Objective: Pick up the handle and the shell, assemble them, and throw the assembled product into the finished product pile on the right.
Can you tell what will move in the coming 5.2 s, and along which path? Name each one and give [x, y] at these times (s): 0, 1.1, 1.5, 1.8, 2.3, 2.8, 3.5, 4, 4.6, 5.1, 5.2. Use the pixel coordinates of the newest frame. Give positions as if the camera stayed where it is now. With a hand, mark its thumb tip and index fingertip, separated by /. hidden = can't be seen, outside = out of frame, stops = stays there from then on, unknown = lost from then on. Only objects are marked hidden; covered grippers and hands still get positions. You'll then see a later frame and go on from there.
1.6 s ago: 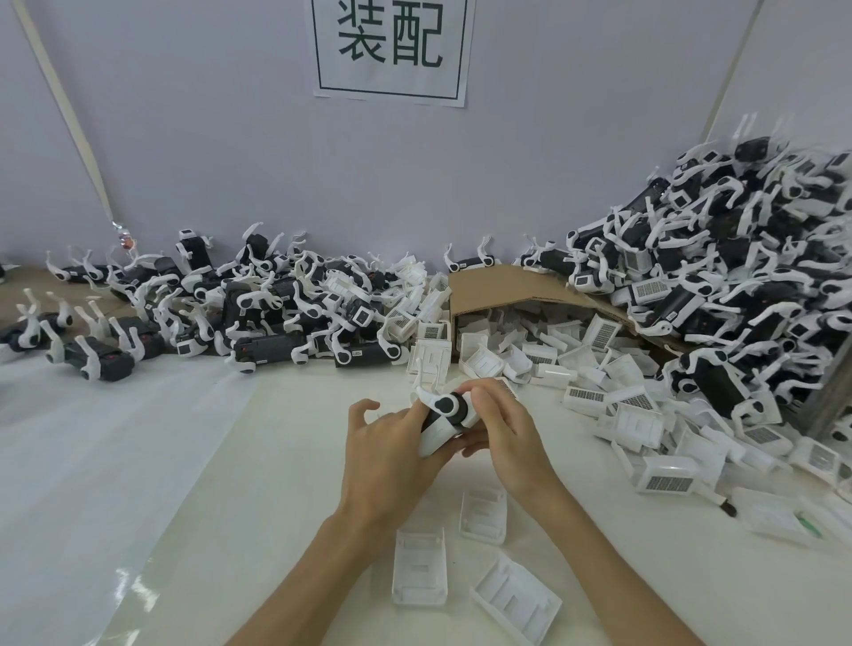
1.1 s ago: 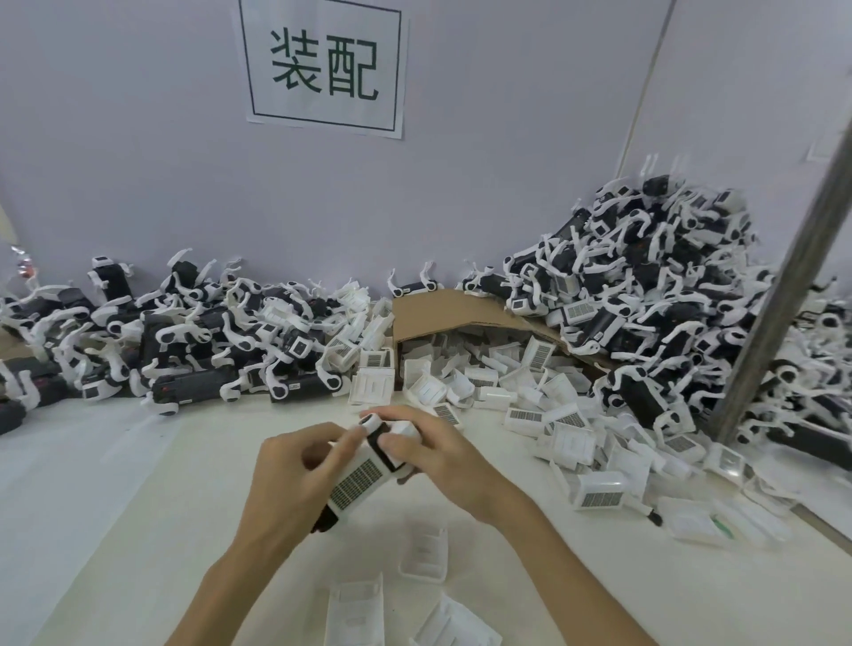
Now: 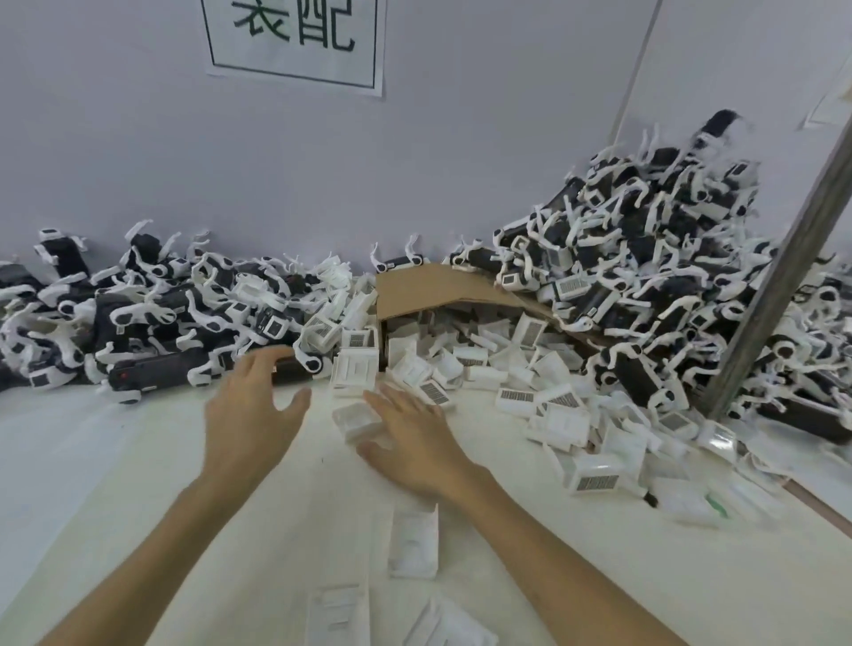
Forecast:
black and white robot dog body: [289, 365] [284, 374] [375, 367] [346, 376] [370, 385] [371, 381] [377, 384] [376, 378] [373, 371] [367, 373] [381, 376]
white shell with grille: hidden [422, 380] [409, 360] [402, 363] [395, 357] [391, 353] [430, 343] [378, 356] [375, 356] [365, 360] [378, 367]
left hand: [305, 393]/[289, 354] [306, 388]/[282, 377] [379, 347]/[389, 365] [329, 353]/[368, 361] [351, 368]/[391, 377] [356, 373]/[390, 382] [363, 377]/[393, 378] [381, 400]/[401, 375] [378, 409]/[394, 363] [373, 374]/[387, 359] [391, 385]/[397, 360]
right hand: [357, 439]/[366, 387] [423, 396]/[414, 365] [412, 371]/[387, 381] [422, 363]/[395, 380] [408, 376]/[398, 392] [404, 380]/[396, 361] [453, 356]/[451, 335] [403, 391]/[389, 359] [403, 393]/[387, 359] [395, 379]/[393, 350] [392, 375]/[382, 362]

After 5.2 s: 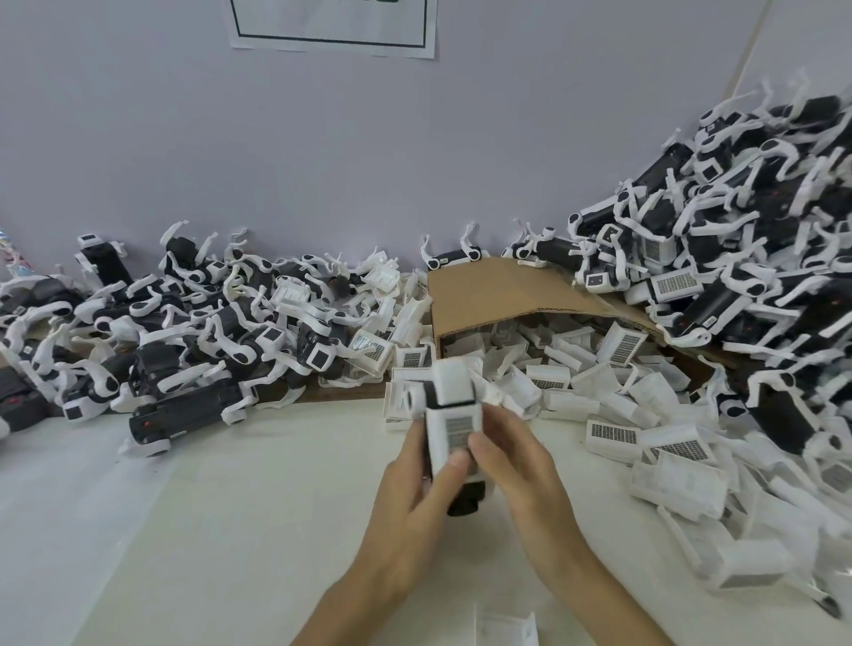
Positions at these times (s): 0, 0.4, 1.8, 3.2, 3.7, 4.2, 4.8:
black and white robot dog body: [454, 437] [465, 439] [427, 444] [443, 415] [453, 443] [453, 490] outside
white shell with grille: [455, 437] [473, 456] [427, 444] [453, 421] [456, 450] [448, 513] outside
left hand: [469, 450]/[471, 409] [490, 471]/[477, 422] [412, 406]/[454, 421] [463, 447]/[467, 420] [450, 441]/[466, 434] [410, 422]/[444, 466] [394, 417]/[424, 433]
right hand: [468, 435]/[452, 412] [471, 430]/[443, 414] [437, 478]/[437, 428] [437, 480]/[463, 400] [470, 449]/[473, 391] [472, 460]/[453, 402] [825, 67]/[812, 65]

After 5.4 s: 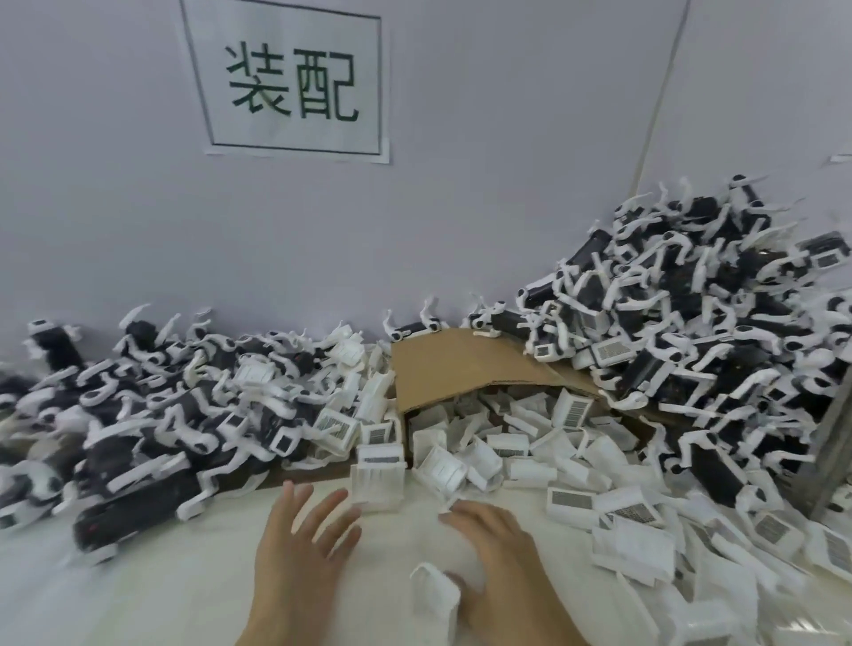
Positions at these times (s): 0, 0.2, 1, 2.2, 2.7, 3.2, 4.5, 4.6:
black and white robot dog body: [137, 509] [137, 509] [121, 513] [451, 511] [456, 517] [463, 530] hidden hidden
white shell with grille: [474, 522] [473, 528] [473, 531] [496, 479] [472, 474] [465, 481] hidden hidden
left hand: [298, 480]/[317, 483] [200, 472]/[259, 471] [195, 496]/[201, 498] [390, 524]/[391, 539] [389, 529]/[387, 540] [390, 528]/[385, 549] unknown
right hand: [436, 563]/[429, 501] [455, 550]/[457, 487] [469, 560]/[458, 514] [511, 473]/[475, 481] [486, 502]/[478, 480] [494, 503]/[478, 496] unknown

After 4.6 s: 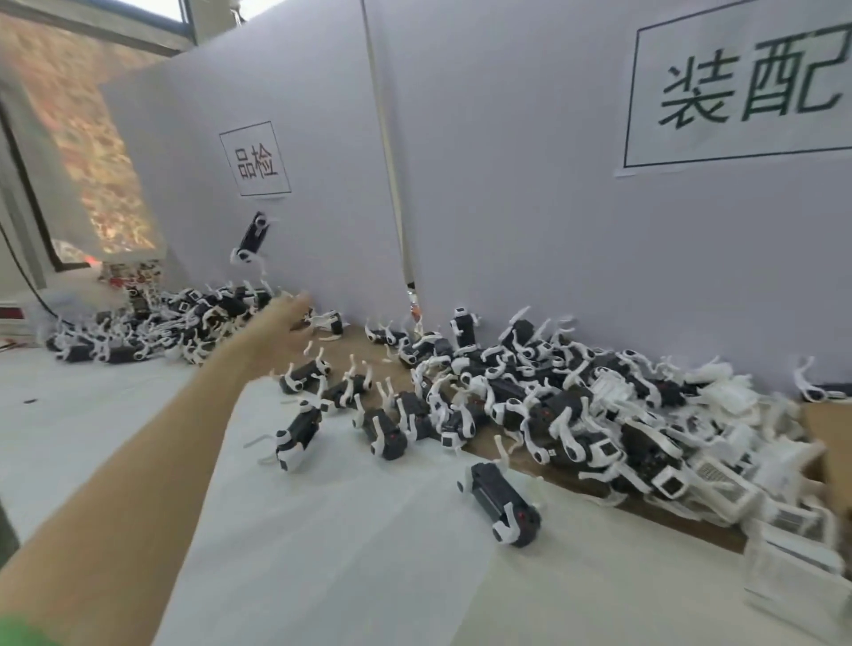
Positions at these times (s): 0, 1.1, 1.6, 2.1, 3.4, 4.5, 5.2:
black and white robot dog body: [502, 502] hidden hidden outside outside outside outside

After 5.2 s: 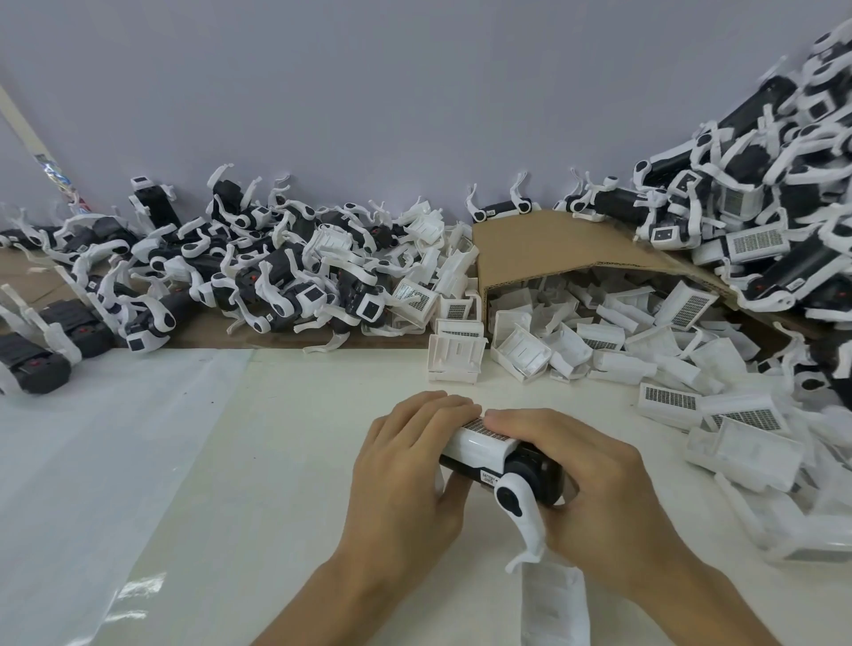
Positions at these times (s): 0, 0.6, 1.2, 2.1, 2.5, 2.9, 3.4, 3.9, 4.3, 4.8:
white shell with grille: [481, 446] [467, 447] [478, 477] [508, 454] [509, 436] [502, 441] [493, 461] [535, 380] hidden hidden
black and white robot dog body: [499, 462] [479, 457] [481, 480] [492, 441] [490, 429] [488, 430] [488, 447] [531, 385] [769, 133] hidden
left hand: [462, 464]/[471, 410] [445, 439]/[450, 394] [441, 450]/[475, 409] [487, 460]/[477, 416] [493, 450]/[470, 400] [488, 445]/[471, 398] [494, 470]/[471, 439] [400, 388]/[398, 372] [404, 389]/[411, 380] [395, 390]/[394, 372]
right hand: [497, 473]/[489, 420] [520, 491]/[466, 428] [482, 471]/[471, 443] [484, 462]/[487, 423] [506, 451]/[501, 399] [503, 450]/[495, 401] [498, 479]/[488, 427] [551, 402]/[541, 377] [776, 117]/[751, 120] [513, 426]/[523, 364]

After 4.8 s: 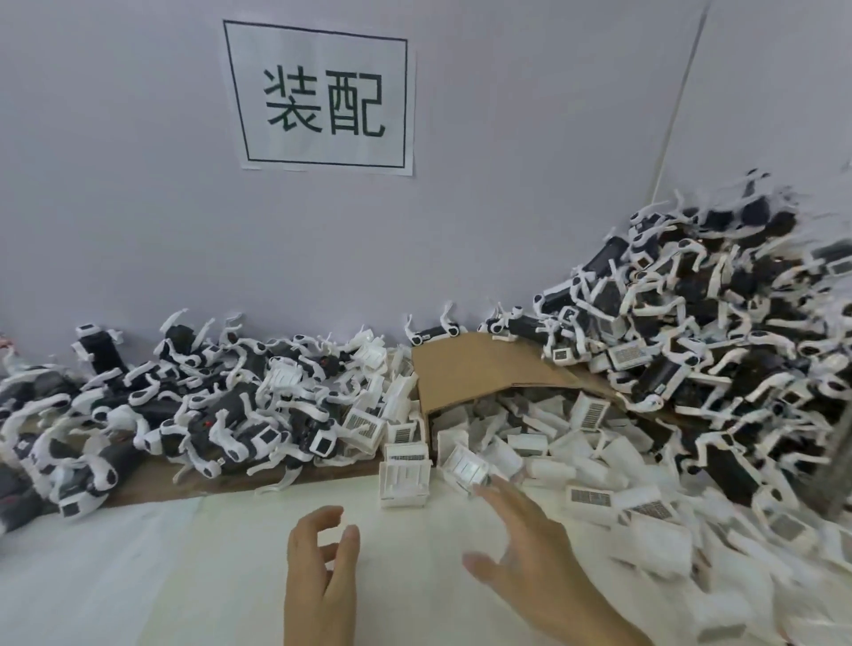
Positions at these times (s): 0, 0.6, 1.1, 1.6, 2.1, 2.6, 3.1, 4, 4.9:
white shell with grille: [521, 566] [526, 549] [524, 546] [533, 548] [494, 535] [512, 543] [545, 474] [472, 539] [465, 554]
black and white robot dog body: hidden [306, 431] [302, 438] [296, 509] [303, 494] [386, 506] [411, 526] [459, 582] [462, 576]
left hand: [351, 526]/[349, 508] [250, 490]/[241, 487] [275, 430]/[263, 435] [270, 517]/[293, 500] [325, 525]/[288, 492] [384, 560]/[370, 509] [403, 577]/[397, 528] [447, 620]/[435, 530] [442, 608]/[438, 545]
right hand: [460, 547]/[463, 483] [520, 535]/[492, 511] [506, 521]/[490, 513] [530, 538]/[527, 516] [474, 550]/[485, 519] [514, 501]/[493, 500] [535, 505]/[538, 458] [483, 535]/[472, 517] [462, 610]/[454, 542]

